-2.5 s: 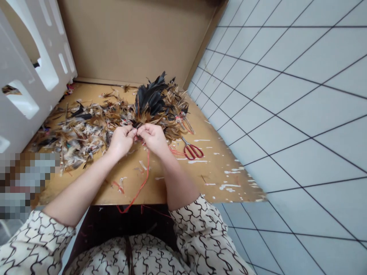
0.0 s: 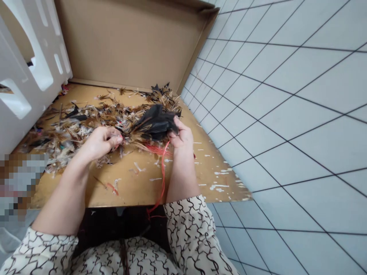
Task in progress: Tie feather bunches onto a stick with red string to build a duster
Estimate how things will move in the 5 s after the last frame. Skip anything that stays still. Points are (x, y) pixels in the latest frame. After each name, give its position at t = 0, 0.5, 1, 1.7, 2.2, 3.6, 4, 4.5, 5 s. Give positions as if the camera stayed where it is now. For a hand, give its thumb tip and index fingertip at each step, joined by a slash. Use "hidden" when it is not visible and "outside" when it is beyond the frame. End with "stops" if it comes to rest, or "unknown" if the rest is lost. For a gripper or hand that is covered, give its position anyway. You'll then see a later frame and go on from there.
feather duster on a stick: (127, 137) (138, 110) (125, 122) (124, 125) (120, 126) (117, 125) (110, 121) (123, 126) (128, 129)
long red string: (163, 164) (160, 162) (172, 157) (169, 157) (150, 150) (150, 150) (147, 148) (141, 159) (138, 161)
golden brown feather bunch: hidden hidden hidden hidden hidden (155, 123) (158, 112) (136, 124) (131, 123)
left hand: (124, 140)/(121, 142) (135, 120)/(131, 122) (123, 128)/(127, 129) (125, 130)/(124, 133) (125, 129)/(121, 133) (123, 128)/(119, 131) (115, 124)/(112, 128) (127, 129)/(127, 133) (131, 132)/(130, 135)
right hand: (171, 120)/(172, 119) (143, 130)/(139, 123) (127, 134)/(124, 136) (128, 134)/(126, 137) (137, 132)/(137, 137) (146, 129)/(148, 135) (146, 120)/(151, 125) (125, 130)/(132, 135) (126, 131)/(132, 134)

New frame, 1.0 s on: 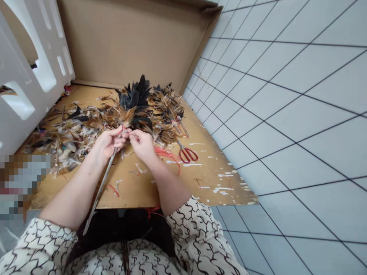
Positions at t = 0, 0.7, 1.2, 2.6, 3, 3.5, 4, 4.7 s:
feather duster on a stick: (126, 124) (125, 127) (121, 128) (119, 126) (112, 122) (125, 128) (129, 131) (128, 131)
long red string: (174, 159) (171, 159) (152, 152) (151, 152) (148, 149) (142, 161) (139, 163) (135, 163)
golden brown feather bunch: hidden hidden hidden (157, 124) (160, 114) (138, 125) (132, 124) (131, 123)
left hand: (125, 130)/(128, 130) (127, 131)/(125, 135) (126, 131)/(123, 135) (124, 130)/(120, 133) (117, 126)/(114, 130) (129, 131)/(128, 135) (132, 134)/(131, 137) (132, 132)/(130, 138)
right hand: (129, 135)/(126, 137) (129, 135)/(127, 138) (138, 134)/(138, 139) (148, 130)/(150, 136) (147, 122)/(152, 126) (127, 131)/(134, 137) (127, 133)/(134, 136) (126, 133)/(126, 143)

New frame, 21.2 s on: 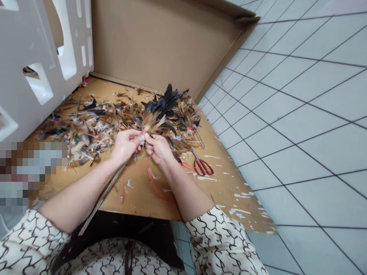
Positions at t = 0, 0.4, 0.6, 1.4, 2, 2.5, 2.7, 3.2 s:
feather duster on a stick: (144, 131) (151, 133) (155, 133) (198, 130) (187, 130) (185, 130) (181, 131) (171, 133)
long red string: (150, 176) (153, 181) (156, 182) (182, 183) (176, 181) (176, 179) (174, 180) (170, 185)
dark feather bunch: hidden hidden hidden hidden (144, 127) (139, 97) (136, 97) (154, 100)
left hand: (149, 136)/(146, 136) (146, 140)/(151, 139) (150, 141)/(154, 140) (134, 134)/(138, 135) (143, 129)/(146, 130) (140, 107)/(135, 110) (137, 107)/(131, 109) (155, 112)/(149, 113)
right hand: (140, 133)/(147, 139) (145, 133)/(153, 143) (148, 133)/(155, 142) (195, 129)/(197, 134) (183, 130)/(187, 137) (182, 129)/(184, 136) (178, 131)/(181, 137) (169, 133)/(171, 139)

